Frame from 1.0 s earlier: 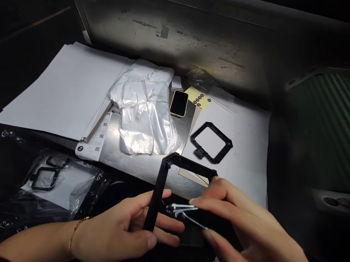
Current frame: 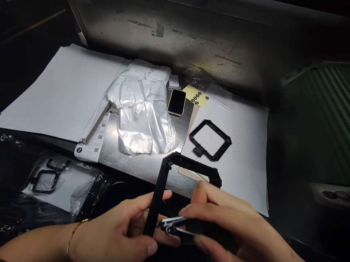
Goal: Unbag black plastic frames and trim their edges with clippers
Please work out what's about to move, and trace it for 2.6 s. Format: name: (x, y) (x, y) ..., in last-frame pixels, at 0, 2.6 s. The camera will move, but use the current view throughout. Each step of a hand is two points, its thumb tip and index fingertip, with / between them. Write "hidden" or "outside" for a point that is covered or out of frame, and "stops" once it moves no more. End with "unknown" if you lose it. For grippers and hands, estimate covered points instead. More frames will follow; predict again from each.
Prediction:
metal nail clippers: (176, 226) (193, 234)
right hand: (198, 227)/(180, 204) (217, 238)/(198, 216)

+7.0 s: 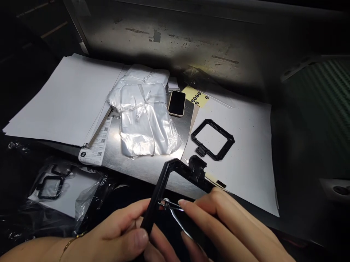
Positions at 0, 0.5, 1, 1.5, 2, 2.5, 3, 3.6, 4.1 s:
black plastic frame: (178, 215) (178, 213) (152, 180) (153, 209) (142, 206) (142, 213) (145, 215) (142, 212) (142, 214)
metal nail clippers: hidden (174, 217) (235, 168) (236, 179) stops
slim utility knife: (210, 178) (210, 178) (210, 178) (210, 178) (201, 171) (203, 165) (191, 190) (196, 197) (197, 201)
left hand: (155, 230)/(178, 211) (153, 224)/(175, 213) (133, 172)/(150, 167) (157, 172)/(159, 180) (153, 155)/(154, 165) (156, 161)/(149, 184) (161, 164)/(153, 184) (163, 168)/(158, 184) (164, 173)/(160, 185)

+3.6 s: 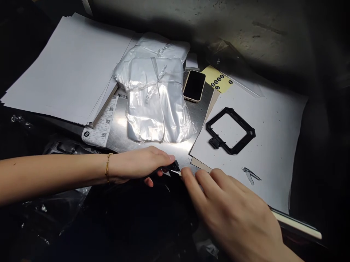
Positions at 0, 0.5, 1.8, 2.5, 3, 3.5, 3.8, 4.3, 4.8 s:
black plastic frame: (153, 204) (153, 206) (158, 216) (158, 215) (157, 215) (154, 213) (156, 214) (152, 210) (152, 209)
slim utility knife: (249, 204) (249, 208) (261, 235) (257, 224) (261, 232) (221, 167) (215, 154) stops
left hand: (181, 156)/(172, 174) (182, 162)/(175, 175) (185, 168)/(181, 178) (188, 164)/(185, 179) (186, 165)/(181, 178) (180, 161)/(179, 178) (183, 160)/(181, 177) (179, 160)/(185, 174) (178, 159)/(181, 174)
right hand: (204, 180)/(186, 170) (205, 183)/(188, 172) (212, 201)/(190, 183) (215, 196)/(192, 179) (217, 201)/(193, 191) (205, 159)/(201, 151) (194, 164)/(191, 162) (173, 169)/(168, 167) (182, 177)/(183, 183)

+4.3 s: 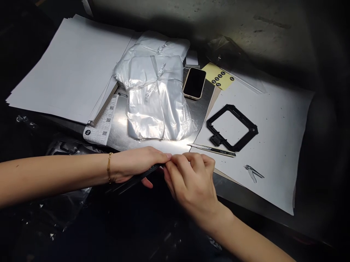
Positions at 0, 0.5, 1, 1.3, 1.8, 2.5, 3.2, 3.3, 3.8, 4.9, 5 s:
black plastic frame: (150, 204) (150, 202) (151, 202) (152, 201) (153, 203) (152, 203) (152, 202) (152, 202) (151, 204) (148, 204) (147, 198)
left hand: (177, 155)/(183, 169) (176, 154)/(179, 169) (179, 153)/(186, 171) (181, 153)/(186, 167) (184, 153)/(190, 168) (180, 151)/(185, 168) (182, 149)/(187, 165) (182, 149)/(187, 165) (175, 153)/(182, 167) (165, 148)/(170, 162) (156, 152)/(163, 158)
right hand: (171, 164)/(167, 162) (180, 171)/(181, 177) (172, 164)/(169, 166) (172, 162)/(174, 163) (174, 162)/(174, 164) (172, 161)/(171, 160) (172, 162)/(171, 160) (171, 162)/(171, 161) (172, 164)/(169, 164) (187, 195)/(180, 195) (179, 203)/(176, 205)

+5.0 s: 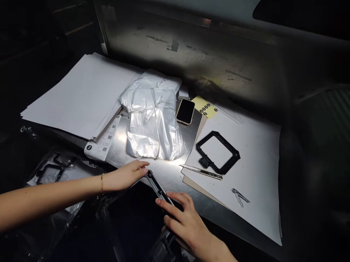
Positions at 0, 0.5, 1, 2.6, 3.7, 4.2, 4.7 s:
black plastic frame: (139, 215) (119, 202) (104, 192) (69, 213) (57, 212) (54, 208) (51, 205)
clear plastic bag: hidden (148, 129) (150, 131) (75, 201) (52, 210) (48, 208) (45, 206)
left hand: (151, 171)/(157, 176) (101, 182)/(103, 188) (93, 182)/(92, 184) (48, 213)/(47, 212) (35, 217)/(46, 215) unknown
right hand: (168, 222)/(166, 224) (162, 146)/(161, 141) (167, 134)/(168, 134) (104, 178)/(106, 183) unknown

